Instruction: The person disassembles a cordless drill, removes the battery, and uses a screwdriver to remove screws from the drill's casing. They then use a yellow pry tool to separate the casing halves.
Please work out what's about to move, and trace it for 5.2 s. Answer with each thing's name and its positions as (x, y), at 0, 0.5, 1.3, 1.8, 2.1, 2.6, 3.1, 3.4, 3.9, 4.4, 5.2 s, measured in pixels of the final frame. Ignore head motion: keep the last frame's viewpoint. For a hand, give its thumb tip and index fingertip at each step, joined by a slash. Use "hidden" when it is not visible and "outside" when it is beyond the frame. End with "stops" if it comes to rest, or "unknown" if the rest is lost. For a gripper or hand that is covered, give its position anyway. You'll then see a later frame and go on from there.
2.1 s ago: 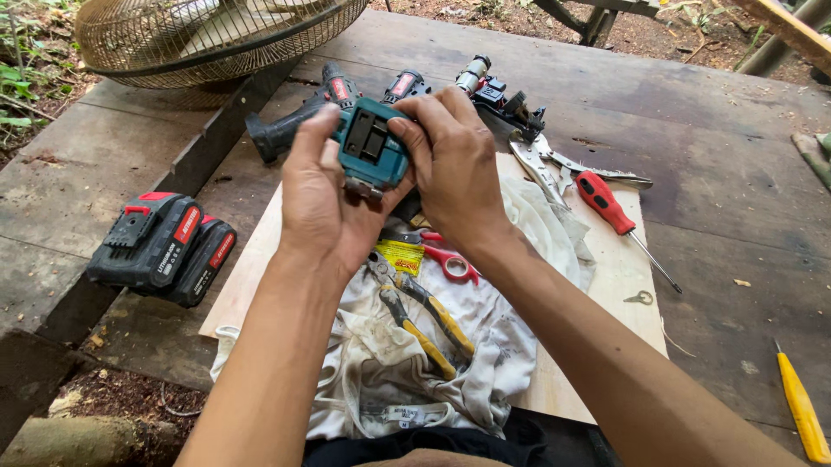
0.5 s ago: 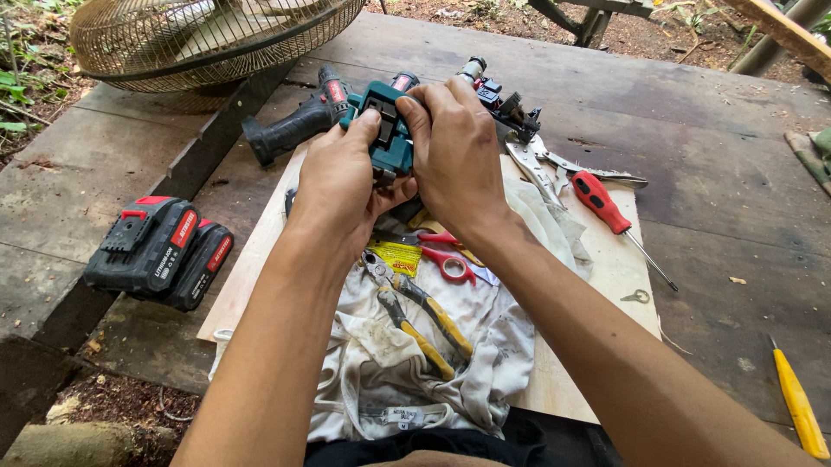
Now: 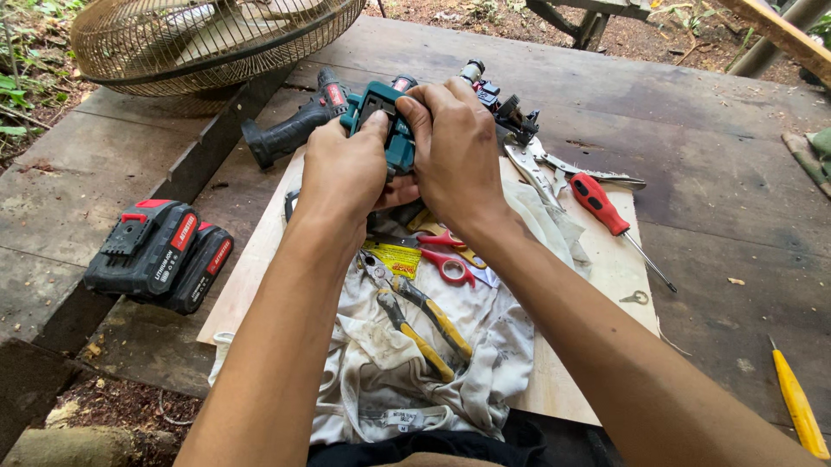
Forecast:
teal cordless drill: (391, 137) (393, 137) (393, 135) (391, 137) (392, 138) (381, 143) (370, 152) (371, 159) (367, 168) (366, 176) (374, 169)
left hand: (383, 110)/(399, 126) (384, 113)/(403, 133) (388, 116)/(404, 133) (384, 116)/(403, 127) (386, 118)/(406, 126) (358, 105)/(384, 108) (327, 105)/(382, 116) (339, 120)/(385, 126) (363, 197)/(380, 141) (355, 187)/(373, 143) (374, 161)/(378, 150)
right hand: (404, 97)/(409, 95) (406, 98)/(411, 96) (402, 110)/(405, 102) (404, 117)/(400, 95) (410, 111)/(403, 97) (404, 118)/(398, 104) (386, 131)/(394, 113) (384, 137)/(396, 120) (381, 151)/(393, 132) (381, 166)/(390, 136) (385, 142)/(393, 128)

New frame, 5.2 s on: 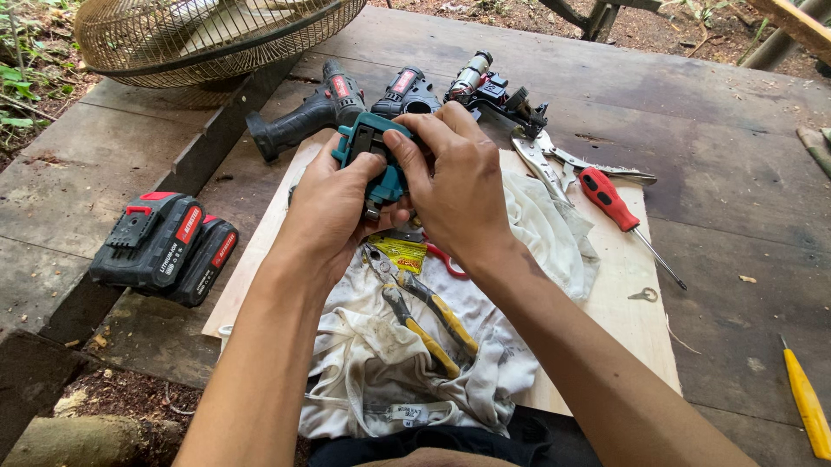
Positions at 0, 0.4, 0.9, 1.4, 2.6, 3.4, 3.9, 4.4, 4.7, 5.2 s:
teal cordless drill: (378, 162) (373, 154) (380, 143) (379, 133) (382, 120) (387, 127) (392, 129) stops
left hand: (379, 153)/(382, 142) (384, 154)/(383, 136) (344, 112)/(388, 118) (341, 100)/(381, 109) (378, 97)/(390, 112) (357, 81)/(353, 74) (366, 81)/(365, 80) (362, 73)/(359, 64) (370, 77)/(372, 66) (371, 72)/(371, 71)
right hand: (389, 133)/(398, 120) (386, 135)/(397, 120) (413, 110)/(412, 97) (420, 126)/(414, 119) (402, 90)/(411, 91) (398, 79)/(407, 79) (401, 71)/(408, 74) stops

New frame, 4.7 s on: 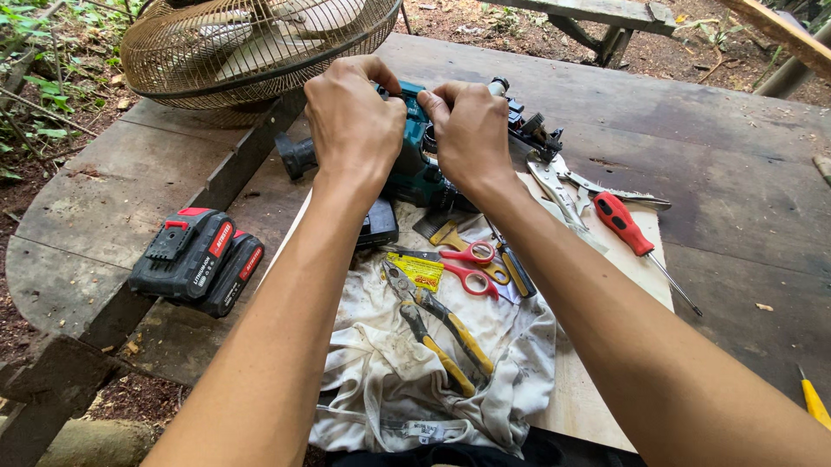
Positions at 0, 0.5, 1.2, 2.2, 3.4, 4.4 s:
left hand: (392, 100)/(394, 91) (393, 95)/(393, 95) (382, 103)/(383, 72) (397, 109)/(363, 95) (400, 101)/(394, 86) (392, 105)/(392, 105)

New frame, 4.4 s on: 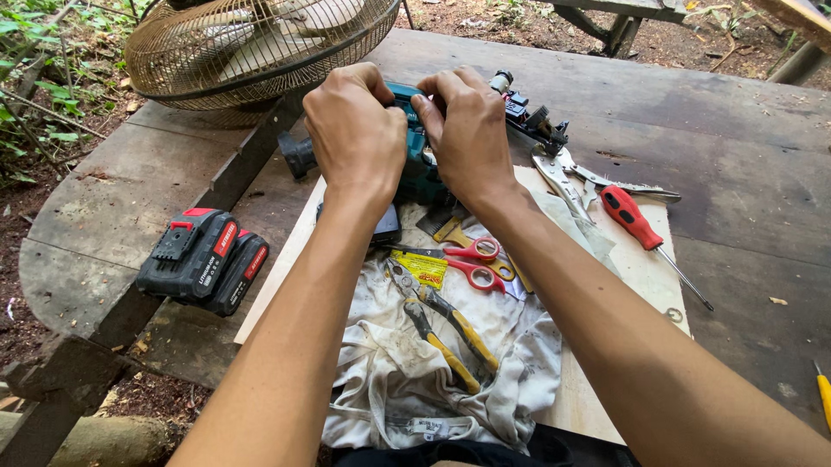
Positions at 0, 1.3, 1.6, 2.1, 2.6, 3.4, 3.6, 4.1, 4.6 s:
teal cordless drill: (417, 153) (402, 151) (396, 153) (393, 158) (388, 163) (394, 176) (399, 196) (414, 216) (419, 215)
left hand: (388, 104)/(387, 104) (375, 124)/(379, 98) (368, 119)/(378, 94) (350, 126)/(380, 114) (349, 116)/(378, 117) (351, 141)/(380, 149) (366, 159)/(416, 177) (400, 229)/(426, 239) (416, 216)/(438, 232)
right hand: (418, 99)/(424, 91) (419, 113)/(420, 100) (402, 142)/(417, 106) (392, 166)/(419, 127) (390, 201)/(408, 127) (410, 207)/(412, 137) (421, 225)/(421, 163) (440, 286)/(436, 236) (478, 252)/(471, 242)

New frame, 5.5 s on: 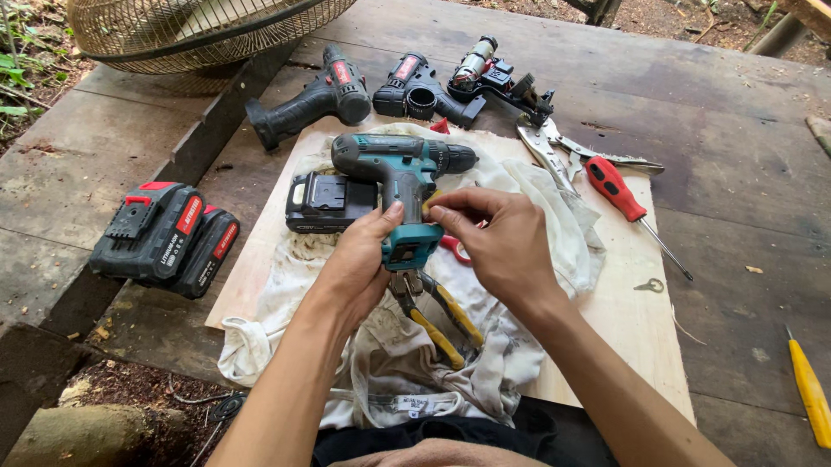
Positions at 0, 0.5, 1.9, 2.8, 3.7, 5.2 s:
teal cordless drill: (404, 184) (400, 187) (414, 183) (413, 203) (410, 192) (403, 184)
left hand: (396, 201)/(422, 206) (404, 205)/(423, 216) (418, 205)/(425, 221) (361, 203)/(376, 204) (396, 224)/(408, 240) (393, 222)/(408, 238)
right hand: (436, 210)/(433, 203) (409, 236)/(402, 221) (416, 248)/(416, 237) (413, 257)/(411, 247) (407, 260)/(409, 243) (397, 253)/(411, 241)

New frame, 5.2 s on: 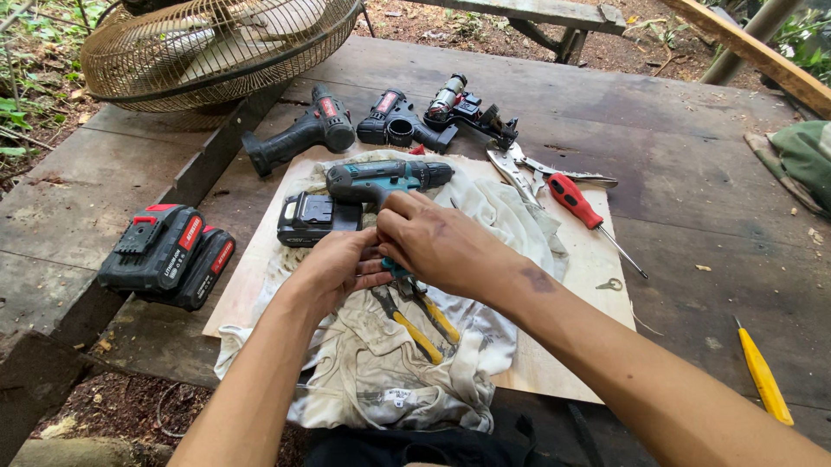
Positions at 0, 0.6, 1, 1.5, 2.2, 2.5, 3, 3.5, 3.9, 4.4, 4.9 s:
teal cordless drill: (386, 189) (388, 187) (386, 188) (392, 199) (399, 199) (385, 188) (277, 144) (249, 166) (243, 170) (251, 164) (250, 165)
black and yellow screwdriver: hidden hidden hidden hidden (472, 221) (467, 207) (408, 201) (397, 218) (400, 223) (388, 221) (395, 214)
left hand: (378, 227)/(392, 241) (381, 228)/(395, 240) (383, 225)/(399, 239) (385, 224)/(397, 237) (396, 195)/(418, 208) (399, 191)/(404, 202) (327, 159)/(330, 154) (293, 168)/(303, 191) (274, 163)/(289, 180) (284, 159)/(299, 183) (281, 160)/(294, 180)
right hand: (381, 247)/(392, 237) (387, 243)/(398, 235) (387, 246)/(395, 234) (441, 190)/(445, 187) (472, 230)/(497, 222) (477, 207)/(492, 213) (416, 206)/(425, 197) (407, 232)/(401, 209) (414, 232)/(406, 208) (401, 228)/(396, 206) (411, 219)/(400, 198)

